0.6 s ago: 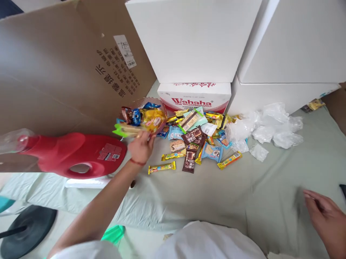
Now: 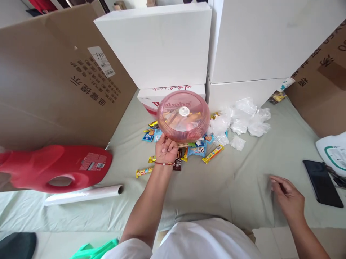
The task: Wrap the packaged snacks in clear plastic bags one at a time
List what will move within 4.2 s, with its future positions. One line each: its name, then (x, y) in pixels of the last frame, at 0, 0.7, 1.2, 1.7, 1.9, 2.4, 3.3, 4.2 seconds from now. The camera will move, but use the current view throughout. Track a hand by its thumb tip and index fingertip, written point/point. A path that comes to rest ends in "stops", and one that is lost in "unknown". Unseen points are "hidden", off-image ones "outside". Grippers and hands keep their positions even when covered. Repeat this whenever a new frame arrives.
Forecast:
pink plastic bowl: (183, 117) (298, 163) (295, 121) (290, 110) (288, 106) stops
clear plastic sheet: (258, 129) (258, 129) (258, 129) (258, 129) (259, 127) (205, 173) (198, 187) (197, 191)
left hand: (165, 132)/(163, 138) (235, 164)/(236, 168) (193, 187)/(194, 194) (185, 195)/(185, 200) (185, 194)/(186, 199) (204, 182)/(203, 181) (192, 194)/(183, 175) (182, 183)/(178, 182)
right hand: (272, 180)/(269, 177) (322, 206)/(314, 202) (285, 134)/(285, 129) unknown

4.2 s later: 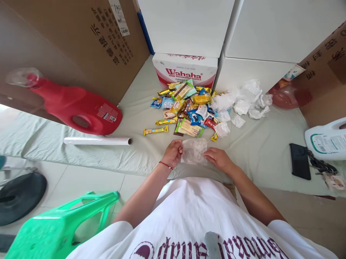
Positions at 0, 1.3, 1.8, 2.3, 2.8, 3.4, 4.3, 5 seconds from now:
clear plastic sheet: (194, 152) (210, 154) (212, 154) (207, 162) (199, 160) (203, 159) (202, 160) (198, 164)
red and white snack packet: (211, 123) (211, 123) (211, 123) (211, 123) (211, 123) (211, 123) (214, 133) (199, 153)
left hand: (184, 141)/(180, 142) (189, 168)/(191, 167) (197, 170)/(196, 172) (191, 161)/(188, 163) (165, 158)/(160, 152) (186, 140)/(184, 146) (186, 150)/(189, 142) (184, 150)/(189, 141)
right hand: (205, 157)/(201, 159) (235, 146)/(237, 147) (229, 161)/(225, 172) (216, 176)/(218, 179) (224, 170)/(225, 165) (227, 155)/(225, 157) (209, 137)/(213, 131) (199, 159)/(198, 146)

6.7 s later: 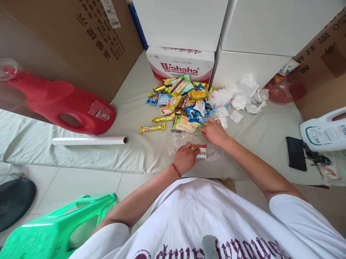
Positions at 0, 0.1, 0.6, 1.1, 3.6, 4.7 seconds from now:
clear plastic sheet: (197, 147) (196, 147) (192, 151) (205, 152) hidden hidden
red and white snack packet: (200, 152) (200, 151) (195, 153) (201, 151) (276, 91) (276, 91)
clear plastic sheet: (262, 96) (262, 96) (262, 96) (262, 96) (259, 92) (204, 132)
left hand: (196, 153)/(200, 154) (195, 152)/(199, 153) (173, 139)/(171, 139) (200, 151)/(204, 152) (176, 152)/(178, 152) (191, 132)/(189, 137)
right hand: (202, 132)/(203, 135) (201, 140)/(202, 142) (205, 160)/(193, 159) (209, 165)/(203, 165) (253, 107)/(252, 109) (217, 135)/(218, 138)

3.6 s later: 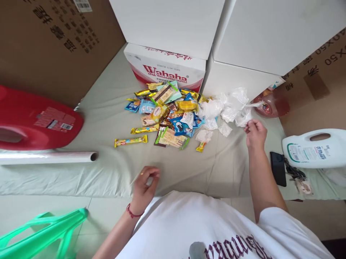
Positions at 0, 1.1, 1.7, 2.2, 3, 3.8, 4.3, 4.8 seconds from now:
clear plastic sheet: (250, 112) (190, 155) (190, 164) (189, 175) (180, 161) (188, 156) (187, 159) (177, 164)
left hand: (158, 174)/(161, 173) (177, 151)/(174, 155) (184, 156)/(183, 160) (180, 163)/(175, 163) (172, 157)/(167, 158) (173, 163)/(170, 160) (176, 160)/(175, 161) (158, 156)/(155, 159)
right hand: (243, 124)/(242, 125) (205, 156)/(206, 157) (204, 152)/(203, 153) (197, 155)/(198, 157) (173, 175)/(173, 166) (176, 164)/(176, 165) (177, 162)/(178, 162) (200, 162)/(204, 162)

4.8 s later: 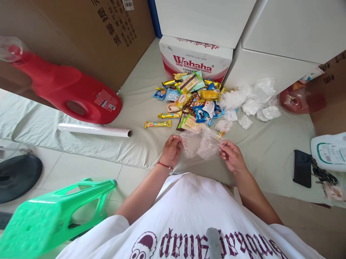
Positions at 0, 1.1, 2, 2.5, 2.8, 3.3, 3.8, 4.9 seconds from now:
clear plastic sheet: (200, 142) (201, 149) (207, 157) (203, 160) (195, 161) (204, 157) (205, 159) (197, 159)
light blue snack packet: hidden hidden hidden hidden hidden hidden (202, 115) (198, 158)
left hand: (182, 136)/(178, 140) (220, 153)/(213, 157) (210, 164)/(206, 168) (196, 175)/(197, 178) (178, 155)/(182, 156) (178, 154)/(177, 158) (195, 153)/(200, 150) (175, 181)/(178, 173)
right hand: (220, 146)/(222, 147) (223, 161)/(221, 162) (229, 172)/(227, 173) (215, 150)/(215, 154) (211, 156)/(210, 160) (232, 146)/(231, 150) (213, 120)/(208, 118) (213, 185)/(209, 177)

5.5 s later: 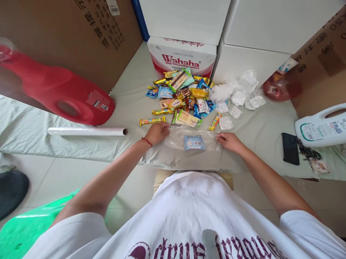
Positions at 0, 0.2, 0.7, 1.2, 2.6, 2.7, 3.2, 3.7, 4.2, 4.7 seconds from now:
clear plastic sheet: (194, 140) (193, 141) (190, 139) (187, 143) (210, 140) (211, 141) (290, 83) (279, 76) stops
light blue snack packet: (194, 142) (194, 142) (196, 143) (191, 143) (211, 139) (212, 140) (290, 83) (279, 76) stops
clear plastic sheet: (226, 123) (226, 123) (226, 123) (226, 123) (226, 123) (226, 123) (226, 123) (226, 123) (227, 120) (203, 128)
left hand: (172, 130)/(170, 130) (164, 120)/(162, 117) (189, 144)/(194, 142) (162, 131)/(161, 131) (202, 154)/(209, 143) (198, 151)/(204, 143) (173, 152)/(176, 149) (174, 152)/(177, 150) (182, 141)/(185, 143) (196, 127)/(193, 132)
right hand: (216, 139)/(217, 143) (215, 130)/(214, 128) (197, 133)/(197, 135) (199, 150)/(188, 149) (211, 143)/(208, 142) (213, 144)/(210, 143) (288, 92)/(293, 95) (258, 119)/(258, 120) (227, 116)/(227, 118) (213, 125)/(212, 128)

